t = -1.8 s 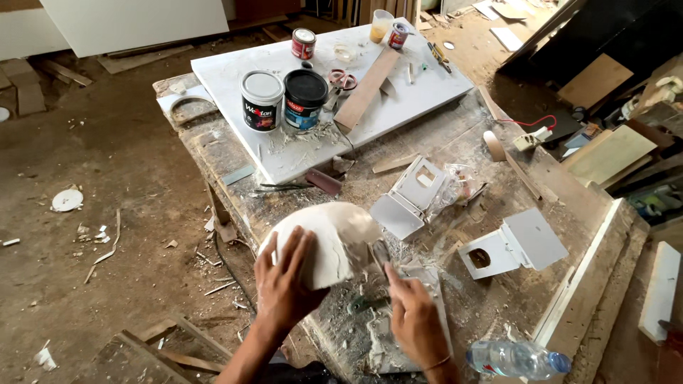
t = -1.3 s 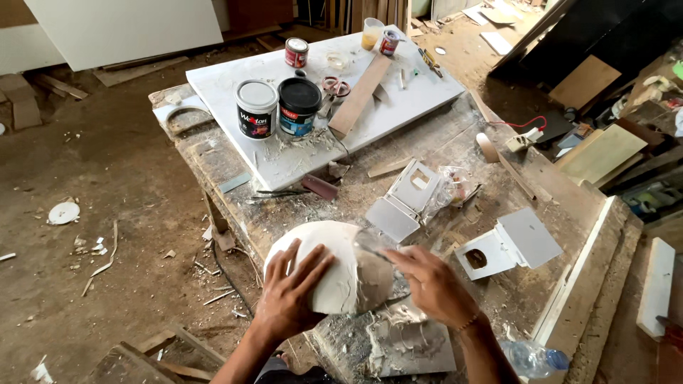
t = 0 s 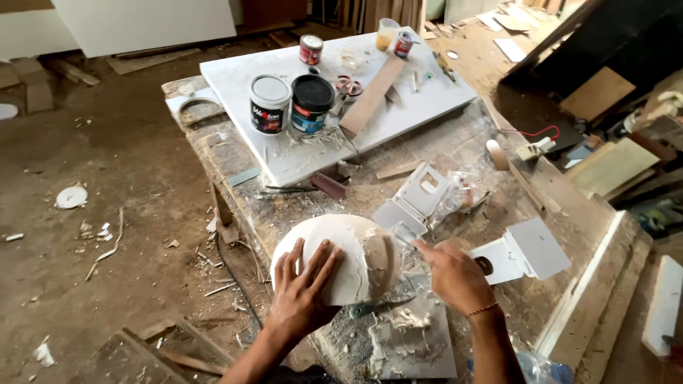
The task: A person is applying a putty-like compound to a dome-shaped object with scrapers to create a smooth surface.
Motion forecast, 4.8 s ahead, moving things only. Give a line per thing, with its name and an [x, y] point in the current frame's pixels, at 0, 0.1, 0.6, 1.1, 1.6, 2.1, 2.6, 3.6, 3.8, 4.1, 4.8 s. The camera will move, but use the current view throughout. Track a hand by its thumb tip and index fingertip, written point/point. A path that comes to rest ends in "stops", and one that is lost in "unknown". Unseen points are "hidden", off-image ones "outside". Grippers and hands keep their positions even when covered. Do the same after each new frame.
white putty-coated dome: [335, 259] [339, 257] [328, 227] [338, 259] [331, 238] [340, 251] [314, 269] [323, 256] [324, 243] [320, 219] [321, 234]
wooden-handled metal putty knife: [414, 241] [398, 233] [389, 293] [416, 247] [384, 258] [420, 252] [408, 254] [376, 255] [386, 278] [410, 303] [380, 288]
left hand: [345, 301]/[337, 249] [351, 301]/[339, 249] [344, 265]/[313, 216] [356, 298]/[334, 246] [350, 273]/[321, 224] [346, 291]/[330, 238] [279, 307]/[285, 248] [293, 293]/[298, 235] [307, 279]/[298, 223] [310, 257]/[281, 206] [316, 273]/[291, 223]
right hand: [424, 260]/[404, 236] [413, 258]/[395, 233] [407, 302]/[394, 276] [422, 263]/[405, 237] [393, 287]/[386, 255] [437, 277]/[428, 246] [414, 272]/[409, 248] [390, 282]/[377, 254] [391, 306]/[387, 277] [409, 323]/[409, 301] [389, 299]/[387, 273]

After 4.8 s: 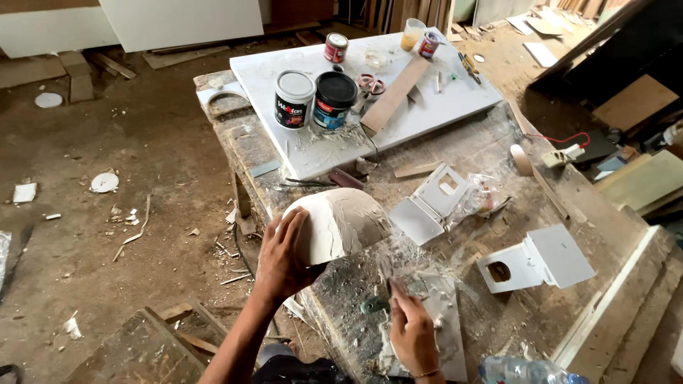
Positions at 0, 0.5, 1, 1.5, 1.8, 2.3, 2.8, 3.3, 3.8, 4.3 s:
white putty-coated dome: [334, 226] [338, 224] [350, 232] [348, 234] [343, 230] [336, 223] [326, 228] [339, 237] [340, 234] [353, 230]
wooden-handled metal putty knife: [390, 285] [395, 283] [390, 262] [407, 257] [415, 262] [406, 260] [348, 310] [413, 245] [406, 263] [433, 349]
left hand: [328, 264]/[306, 213] [327, 263]/[304, 213] [332, 269]/[326, 212] [324, 271]/[329, 215] [324, 265]/[314, 210] [325, 261]/[303, 211] [340, 268]/[296, 231] [345, 285]/[316, 231] [352, 280]/[323, 229] [378, 266]/[347, 219]
right hand: [398, 296]/[398, 270] [404, 299]/[402, 276] [415, 264]/[394, 255] [428, 267]/[409, 258] [424, 275]/[416, 258] [402, 281]/[407, 260] [361, 312]/[346, 305] [426, 267]/[419, 241] [408, 287]/[410, 259] [432, 368]/[436, 345]

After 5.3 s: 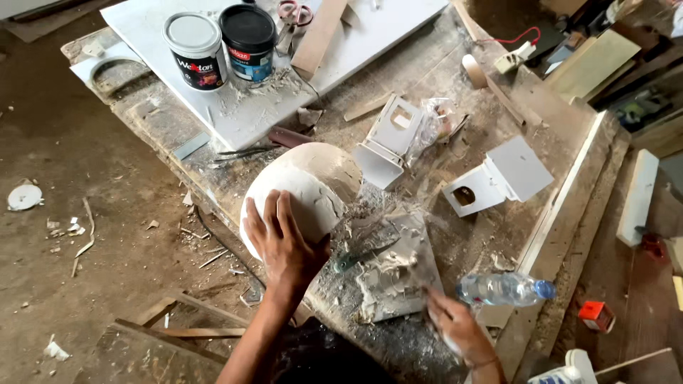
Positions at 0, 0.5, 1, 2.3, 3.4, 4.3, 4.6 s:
white putty-coated dome: [301, 198] [303, 207] [293, 191] [294, 186] [300, 184] [293, 194] [291, 199]
wooden-handled metal putty knife: [428, 293] [381, 206] [401, 231] [382, 202] [355, 197] [380, 192] [359, 188]
left hand: [328, 230]/[280, 196] [327, 248]/[294, 200] [302, 232]/[266, 182] [279, 225]/[263, 167] [289, 217]/[275, 159] [277, 234]/[265, 174] [275, 239]/[261, 179]
right hand: [427, 304]/[420, 286] [388, 217]/[383, 200] [404, 236]/[395, 215] [393, 212]/[378, 201] [373, 210]/[358, 203] [385, 205]/[374, 197] [375, 201]/[363, 195]

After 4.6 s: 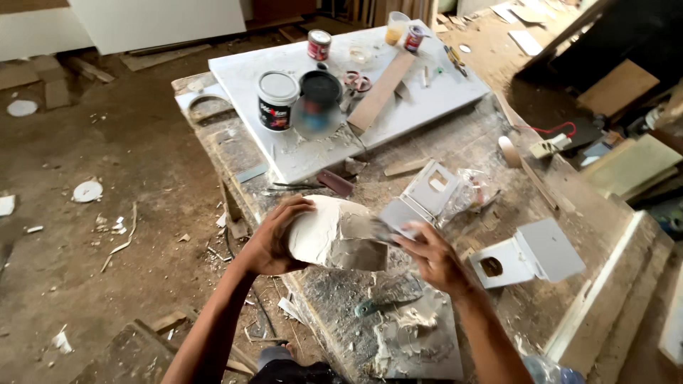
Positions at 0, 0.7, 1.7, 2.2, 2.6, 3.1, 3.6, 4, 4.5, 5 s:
white putty-coated dome: [336, 234] [337, 251] [344, 267] [336, 245] [336, 254] [343, 258] [336, 238] [340, 247] [335, 235] [346, 244]
wooden-handled metal putty knife: [395, 237] [414, 261] [402, 251] [424, 274] [399, 260] [397, 245] [409, 262] [390, 253] [418, 296] [392, 261]
left hand: [314, 267]/[314, 211] [305, 284]/[313, 227] [332, 317]/[337, 257] [341, 287]/[321, 236] [340, 299]/[332, 243] [348, 303]/[343, 245] [350, 279]/[325, 228] [354, 284]/[338, 233] [354, 269]/[325, 221] [360, 283]/[341, 233]
right hand: [408, 252]/[397, 244] [417, 271]/[408, 257] [416, 272]/[406, 246] [428, 295]/[426, 268] [408, 281]/[398, 255] [411, 268]/[403, 240] [415, 285]/[410, 255] [398, 279]/[392, 251] [426, 298]/[415, 280] [403, 287]/[397, 258]

